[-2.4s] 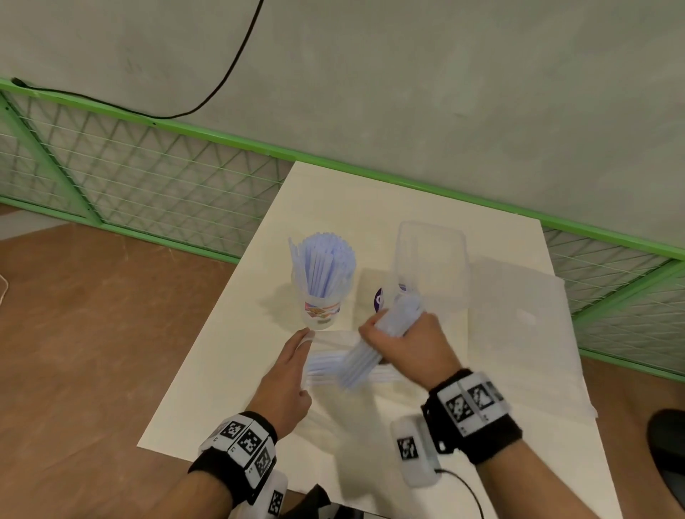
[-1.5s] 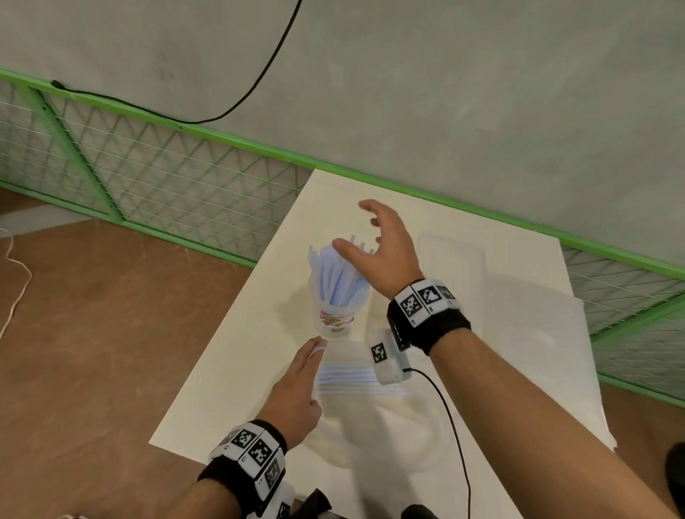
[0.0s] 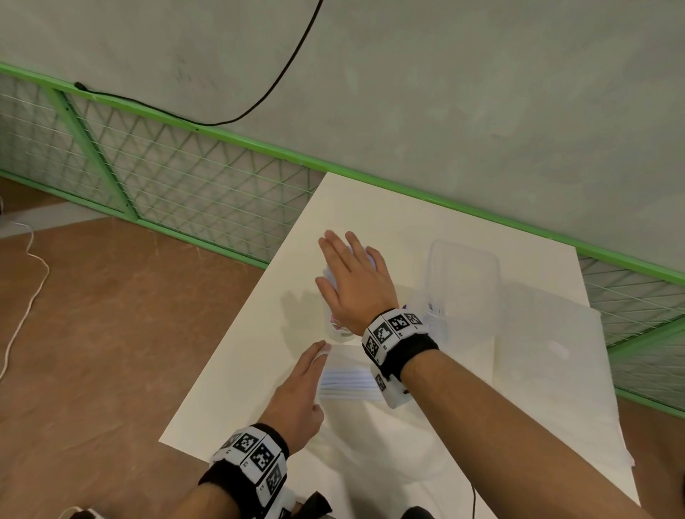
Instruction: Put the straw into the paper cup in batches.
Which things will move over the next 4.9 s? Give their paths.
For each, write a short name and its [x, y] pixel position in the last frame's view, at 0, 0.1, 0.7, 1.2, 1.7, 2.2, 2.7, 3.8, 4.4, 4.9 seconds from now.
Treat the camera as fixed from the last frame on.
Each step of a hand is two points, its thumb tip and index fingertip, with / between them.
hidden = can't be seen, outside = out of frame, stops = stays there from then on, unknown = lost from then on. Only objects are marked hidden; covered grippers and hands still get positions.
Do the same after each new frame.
bundle of blue straws: [360, 384] [360, 384] [371, 382] [380, 395] [379, 403] [387, 412] [399, 414] [515, 358] [487, 394] [518, 373]
thin clear straw bag: [380, 407] [380, 407] [394, 401] [399, 396] [398, 395] [393, 395] [393, 404] [378, 415] [372, 416] [351, 422]
left hand: [312, 406]/[332, 347] [313, 405]/[332, 347] [324, 409]/[351, 349] [332, 399]/[352, 340] [329, 402]/[351, 342] [323, 400]/[347, 342] [326, 395]/[347, 340] [308, 464]/[344, 449] [356, 425]/[348, 420] [365, 390]/[369, 376]
right hand: [323, 276]/[326, 241] [322, 280]/[328, 245] [371, 408]/[347, 394] [379, 412]/[369, 393] [362, 410]/[355, 385] [368, 416]/[372, 402] [372, 408]/[383, 414] [486, 338]/[481, 343] [460, 385]/[464, 405] [490, 365]/[491, 379]

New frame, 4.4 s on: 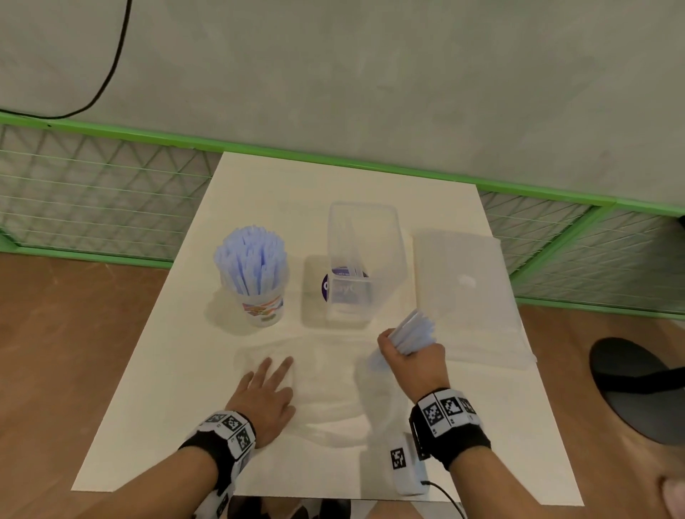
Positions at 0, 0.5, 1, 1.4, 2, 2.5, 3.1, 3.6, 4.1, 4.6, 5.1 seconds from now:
bundle of blue straws: [405, 339] [421, 313] [298, 258] [258, 238] [240, 250] [242, 259] [243, 262] [245, 267] [245, 263] hidden hidden
thin clear straw bag: [321, 387] [299, 401] stops
left hand: [294, 404]/[288, 401] [282, 371]/[286, 356] [261, 279]/[265, 249] [249, 261]/[256, 249] [226, 251]/[225, 211] [225, 257]/[230, 238] [219, 251]/[227, 239] [227, 265]/[240, 256] [232, 299]/[238, 254] [233, 310]/[246, 263] [212, 321]/[234, 270]
right hand: [381, 338]/[387, 355] [397, 313]/[401, 326] [269, 263]/[280, 274] [229, 241]/[239, 252] [232, 252]/[253, 210] [258, 259]/[252, 246] [261, 288]/[254, 260] [261, 282]/[249, 267] [256, 289]/[250, 252] [265, 280]/[250, 257] [268, 317]/[248, 271]

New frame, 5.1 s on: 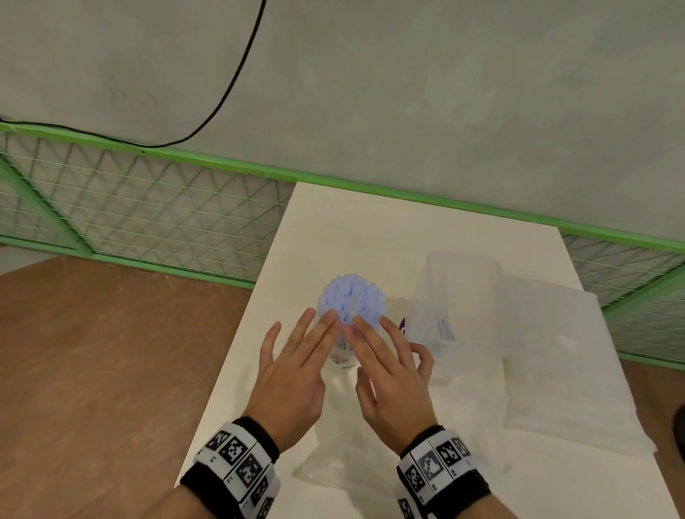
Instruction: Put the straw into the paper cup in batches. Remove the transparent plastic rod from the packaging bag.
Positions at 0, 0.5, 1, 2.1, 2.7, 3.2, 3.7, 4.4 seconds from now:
left hand: [310, 377]/[335, 323] [327, 354]/[346, 300] [333, 349]/[353, 313] unknown

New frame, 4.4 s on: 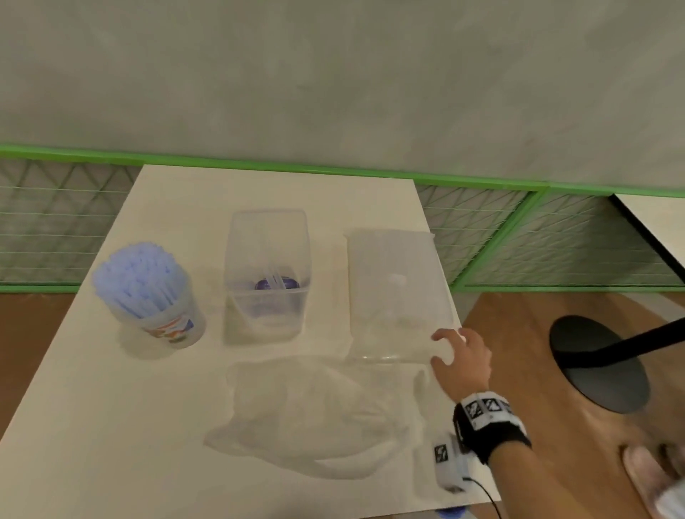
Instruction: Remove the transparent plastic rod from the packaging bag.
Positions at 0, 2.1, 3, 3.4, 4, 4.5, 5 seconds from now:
bag of transparent plastic rods: [398, 294] hidden [195, 351] [224, 352] [211, 349] [240, 349] [237, 361]

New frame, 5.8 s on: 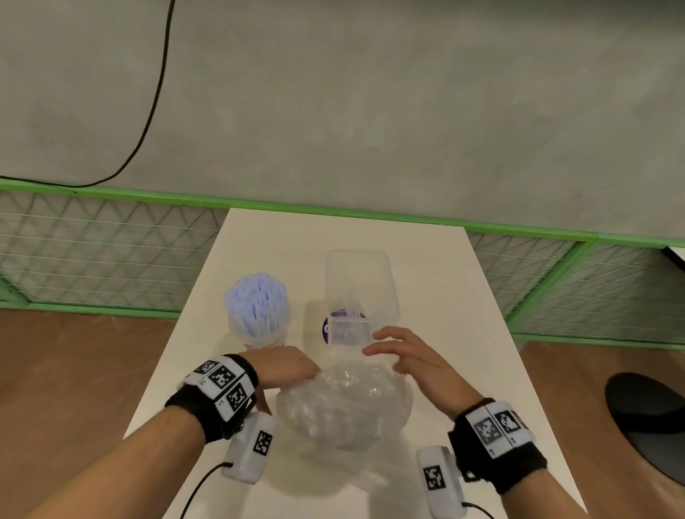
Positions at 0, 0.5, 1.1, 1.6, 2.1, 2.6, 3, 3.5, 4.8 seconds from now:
bag of transparent plastic rods: [345, 405] [345, 409] [344, 385] [343, 378] [342, 377] [340, 375] [339, 382] [340, 385] [336, 378]
left hand: [316, 375]/[323, 383] [302, 381]/[305, 390] [310, 397]/[305, 383] [315, 408]/[316, 373] [321, 400]/[309, 404] [313, 424]/[329, 417] [312, 428]/[296, 387] [335, 452]/[322, 362] [322, 417]/[308, 364]
right hand: [395, 364]/[366, 354] [413, 407]/[397, 391] [388, 412]/[397, 380] [377, 414]/[383, 381] [371, 404]/[378, 396] [371, 421]/[359, 420] [364, 433]/[385, 390] [342, 450]/[357, 348] [348, 432]/[384, 355]

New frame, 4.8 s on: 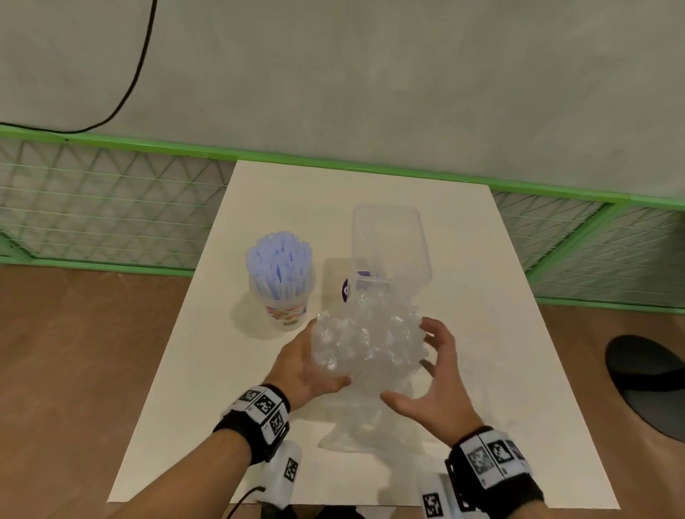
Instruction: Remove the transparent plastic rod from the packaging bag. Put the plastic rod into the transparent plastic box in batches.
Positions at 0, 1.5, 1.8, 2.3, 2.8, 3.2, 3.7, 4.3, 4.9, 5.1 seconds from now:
bag of transparent plastic rods: [367, 345] [355, 333] [354, 332] [353, 333] stops
bundle of transparent plastic rods: hidden hidden hidden hidden [519, 177] [417, 211] [386, 253] stops
single transparent plastic rod: hidden hidden hidden hidden [385, 231] [427, 328] [427, 328] [432, 324] hidden hidden
left hand: [352, 382]/[335, 329] [349, 374]/[330, 336] stops
right hand: [383, 399]/[419, 322] [403, 312]/[401, 290] [402, 302]/[396, 289] [387, 288]/[383, 271] [559, 95]/[583, 70] [426, 143]/[433, 129] [482, 278]/[460, 268] [427, 295]/[418, 278] [425, 210]/[406, 187] [405, 300]/[380, 269]

